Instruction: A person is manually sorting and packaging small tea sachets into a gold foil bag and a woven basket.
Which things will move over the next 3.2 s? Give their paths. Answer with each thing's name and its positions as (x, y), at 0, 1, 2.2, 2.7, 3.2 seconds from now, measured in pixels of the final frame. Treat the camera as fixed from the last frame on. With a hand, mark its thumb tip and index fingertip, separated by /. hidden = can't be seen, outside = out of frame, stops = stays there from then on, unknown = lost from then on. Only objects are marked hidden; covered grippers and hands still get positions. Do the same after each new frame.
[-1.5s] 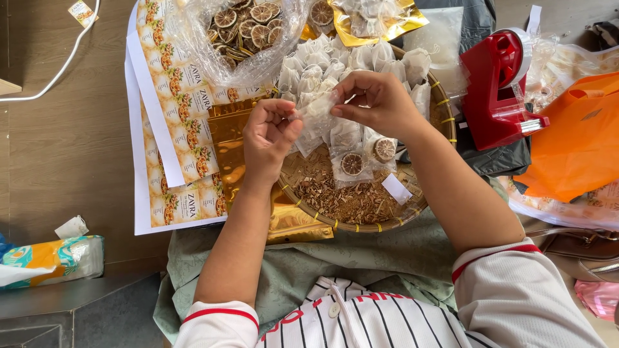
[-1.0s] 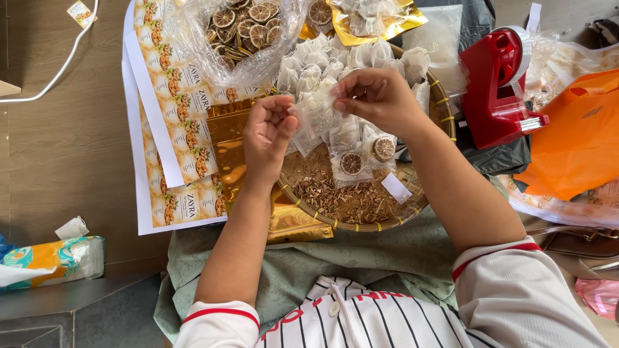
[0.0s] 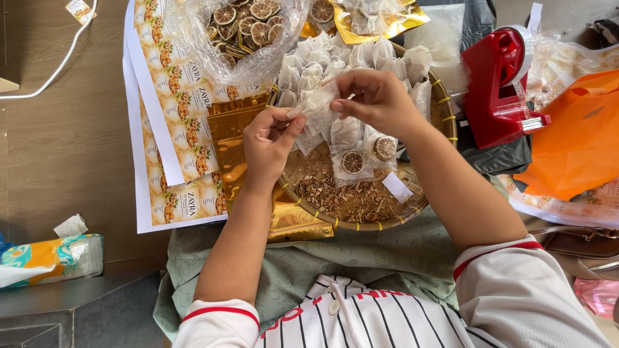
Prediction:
clear packet with tea bag and citrus slice: (316, 108) (320, 124) (368, 175) (372, 176) (380, 180)
left hand: (303, 119)/(295, 123) (304, 121)/(299, 109) (300, 115)/(306, 114) (303, 115)/(311, 114) (304, 116)/(311, 115)
right hand: (331, 108)/(334, 100) (325, 126)/(321, 102) (368, 160)/(367, 154) (380, 159)/(375, 152) (372, 152)/(356, 149)

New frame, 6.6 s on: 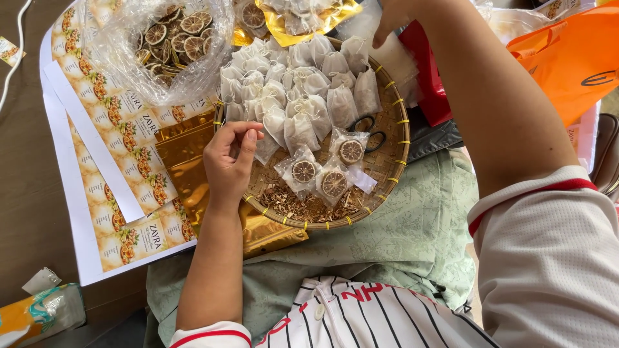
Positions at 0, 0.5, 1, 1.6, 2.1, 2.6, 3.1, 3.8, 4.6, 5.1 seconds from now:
clear dotted plastic sachet: hidden (361, 23) (362, 22) (366, 36) (368, 34) (379, 47) (376, 66) (393, 70) (289, 136) (278, 144)
left hand: (253, 128)/(261, 128) (255, 133)/(262, 128) (253, 131)/(260, 127) (253, 132)/(259, 129) (253, 132)/(260, 127) (275, 141)/(276, 128) (369, 108)/(379, 81) (377, 78)/(381, 85) (269, 148)/(268, 144) (274, 155)/(268, 156)

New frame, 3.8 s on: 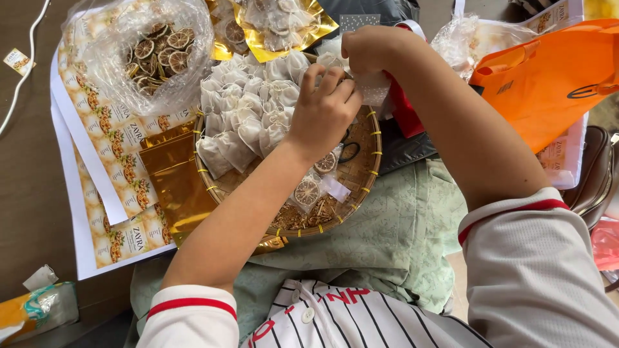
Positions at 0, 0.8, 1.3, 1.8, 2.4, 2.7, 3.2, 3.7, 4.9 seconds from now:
clear dotted plastic sachet: (366, 85) (260, 147) (251, 154) (250, 156) (252, 154) (248, 156) (251, 168) (250, 159) (233, 149)
left hand: (346, 93)/(351, 99) (240, 157)/(241, 153) (246, 164)/(241, 164) (248, 164)/(240, 168) (253, 169)/(248, 165) (256, 168)/(247, 164) (277, 177)/(240, 141) (274, 171)/(239, 137) (242, 163)/(216, 139)
right hand: (389, 79)/(352, 56) (296, 98)/(289, 87) (272, 152)/(275, 135) (268, 153)/(269, 142) (268, 151)/(271, 141) (261, 154)/(259, 143) (258, 154)/(250, 151) (276, 160)/(248, 140) (279, 127)/(264, 111)

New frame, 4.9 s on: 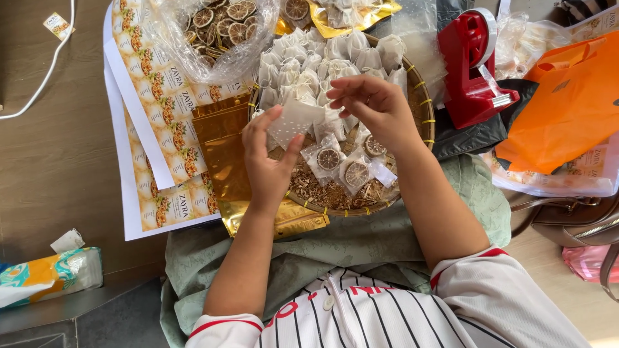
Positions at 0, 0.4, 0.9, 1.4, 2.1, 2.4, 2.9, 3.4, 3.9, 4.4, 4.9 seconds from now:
clear dotted plastic sachet: (295, 122) (286, 122) (288, 122) (294, 124) (297, 125) (299, 129) (300, 133) stops
white tea bag: (330, 126) (326, 126) (333, 118) (316, 104) (311, 115) (307, 124) (301, 133) (302, 134) (303, 139) (303, 138) (307, 135)
filled gold foil bag: (351, 14) (351, 14) (351, 14) (351, 14) (351, 14) (351, 14) (351, 14) (351, 14) (351, 14) (351, 14) (345, 2)
left hand: (302, 137)/(280, 110) (298, 137)/(265, 109) (297, 137)/(268, 110) (309, 140)/(276, 112) (311, 141)/(276, 110) (315, 143)/(279, 109) (323, 151)/(289, 114) (310, 147)/(301, 128) (303, 146)/(296, 124) (303, 145)/(296, 127) (304, 147)/(296, 130)
right hand: (344, 103)/(333, 85) (339, 132)/(316, 107) (338, 113)/(329, 107) (328, 100)/(331, 91) (326, 110)/(329, 93) (326, 101)/(316, 103) (317, 134)/(309, 123) (315, 138)/(313, 122) (315, 126)/(310, 123) (320, 112)/(310, 90) outside

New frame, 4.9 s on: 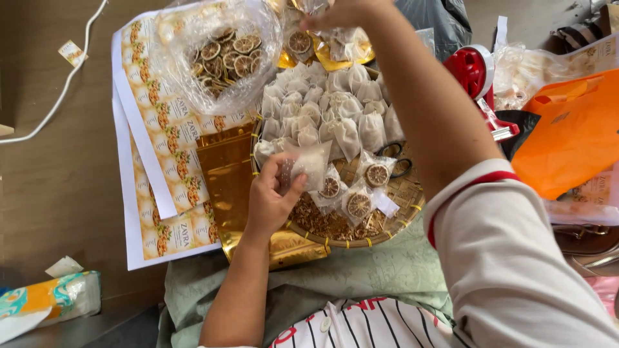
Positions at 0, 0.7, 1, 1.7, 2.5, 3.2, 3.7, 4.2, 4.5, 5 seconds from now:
clear dotted plastic sachet: (307, 166) (305, 169) (305, 169) (306, 168) (302, 167) (293, 172) (288, 165) (285, 163) stops
white tea bag: (309, 168) (308, 171) (308, 171) (309, 170) (304, 169) (295, 174) (288, 168) (286, 166) stops
filled gold foil bag: (346, 41) (387, 27) (375, 38) stops
left hand: (305, 179)/(298, 163) (306, 182)/(298, 166) (306, 181)/(299, 166) (307, 181)/(299, 168) (303, 179)/(296, 160) (299, 180)/(293, 157) (302, 184)/(289, 154) (290, 175)/(278, 149) stops
right hand: (296, 35)/outside (339, 35)/outside (309, 40)/outside (313, 45)/(306, 22) (295, 41)/(294, 8) (307, 176)/(308, 154) (304, 173)/(296, 165) (276, 112)/(262, 116) (248, 49)/(230, 52) (237, 63)/(240, 55)

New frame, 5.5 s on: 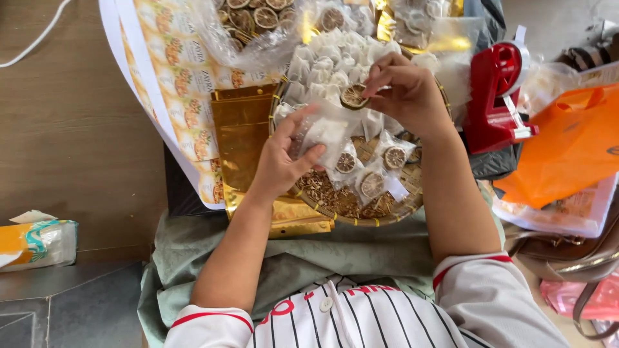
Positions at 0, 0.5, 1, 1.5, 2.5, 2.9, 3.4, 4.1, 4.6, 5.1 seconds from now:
dried citrus slice: (354, 97) (344, 120) (328, 127) (332, 129) (336, 127) (334, 135) (330, 144) (329, 149) stops
right hand: (363, 101)/(366, 93) (364, 105)/(348, 111) (346, 130)/(330, 117) (345, 125)/(334, 115) (345, 122)/(343, 115) (344, 127)/(338, 121) (343, 141)/(337, 130) (340, 145)/(336, 137) (340, 144)/(338, 124) (339, 145)/(335, 128)

